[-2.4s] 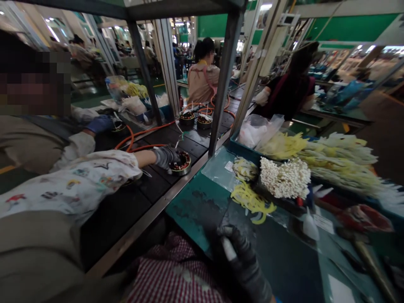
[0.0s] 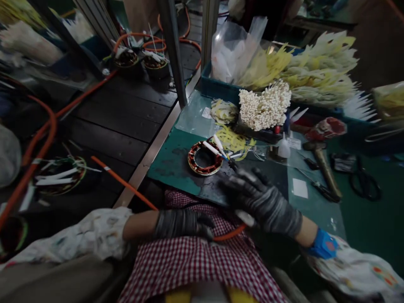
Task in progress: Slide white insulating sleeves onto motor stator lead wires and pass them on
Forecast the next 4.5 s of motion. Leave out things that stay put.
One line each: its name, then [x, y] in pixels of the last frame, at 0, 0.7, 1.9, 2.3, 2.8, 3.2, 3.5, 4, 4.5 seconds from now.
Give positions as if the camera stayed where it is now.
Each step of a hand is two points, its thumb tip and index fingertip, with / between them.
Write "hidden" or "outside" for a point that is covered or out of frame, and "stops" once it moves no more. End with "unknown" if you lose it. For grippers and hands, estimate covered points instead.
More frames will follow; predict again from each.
motor stator with orange cable: [205, 157] [201, 159] [201, 160] [199, 150] stops
green curved circuit board with white wires: hidden hidden [225, 168] [232, 178] [235, 179] [241, 155] [215, 160] [217, 159] [231, 152]
right hand: [237, 205]/[227, 197] [218, 172]/[215, 165] [226, 170]/[233, 164] [235, 184]/[234, 177] [228, 186]/[224, 180] [230, 162]/[230, 151] [205, 170]/[204, 164] [216, 161]/[213, 159] [229, 154]/[220, 150]

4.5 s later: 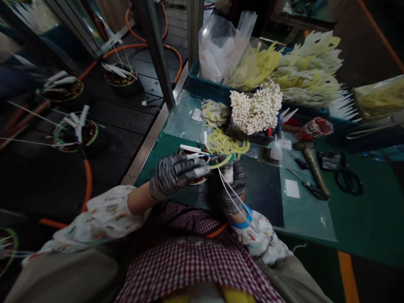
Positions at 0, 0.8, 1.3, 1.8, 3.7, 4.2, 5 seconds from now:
motor stator with orange cable: [193, 166] [190, 167] [191, 172] [188, 178] [203, 179] [197, 178] [192, 163]
green curved circuit board with white wires: [224, 160] [204, 167] [187, 187] hidden [202, 193] [199, 193] hidden
yellow curved insulating strip: [221, 162] [204, 169] hidden hidden hidden hidden hidden
left hand: [195, 172]/[209, 172] [195, 155]/[192, 127] [198, 175]/[192, 157] [186, 188]/[179, 162] [204, 192]/[202, 160] [202, 190]/[203, 159] [191, 181]/[195, 175]
right hand: [222, 162]/[213, 157] [197, 178]/[193, 170] [185, 190]/[180, 186] [183, 194]/[175, 190] [211, 189]/[208, 181] unknown

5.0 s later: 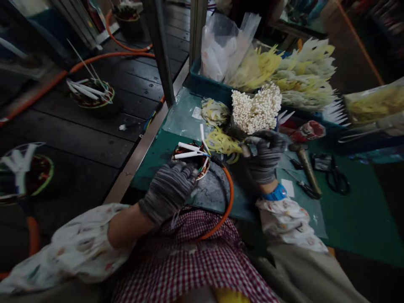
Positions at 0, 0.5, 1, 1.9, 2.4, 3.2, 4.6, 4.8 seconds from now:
left hand: [190, 180]/[194, 173] [178, 173]/[194, 170] [183, 183]/[196, 175] [198, 178]/[196, 173] [200, 175]/[200, 170] [201, 174]/[196, 172] [198, 175]/[197, 173] [186, 172]/[196, 172]
right hand: [238, 144]/[242, 140] [248, 133]/[253, 133] [257, 134]/[258, 135] [202, 184]/[202, 176] [199, 163]/[195, 164] [205, 170]/[201, 169] [198, 152]/[195, 151] [206, 151]/[209, 139]

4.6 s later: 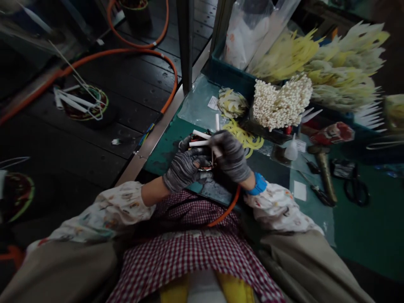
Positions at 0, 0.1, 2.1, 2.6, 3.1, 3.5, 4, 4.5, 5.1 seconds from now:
motor stator with orange cable: [203, 152] [205, 152] [199, 149] [195, 152] [194, 152] [196, 149] [191, 151] [195, 155] [200, 160]
green curved circuit board with white wires: hidden hidden [208, 154] hidden hidden hidden hidden hidden [207, 167]
small white glue bottle: [291, 150] [291, 150] [291, 150] [291, 150] [291, 150] [291, 150] [291, 150] [290, 149] [214, 183]
left hand: [209, 167]/[208, 164] [197, 162]/[207, 162] [197, 168]/[197, 161] [197, 166]/[198, 159] [198, 166]/[197, 160] [196, 165]/[197, 161] [192, 164]/[194, 161] unknown
right hand: [212, 143]/[209, 142] [220, 143]/[224, 130] unknown

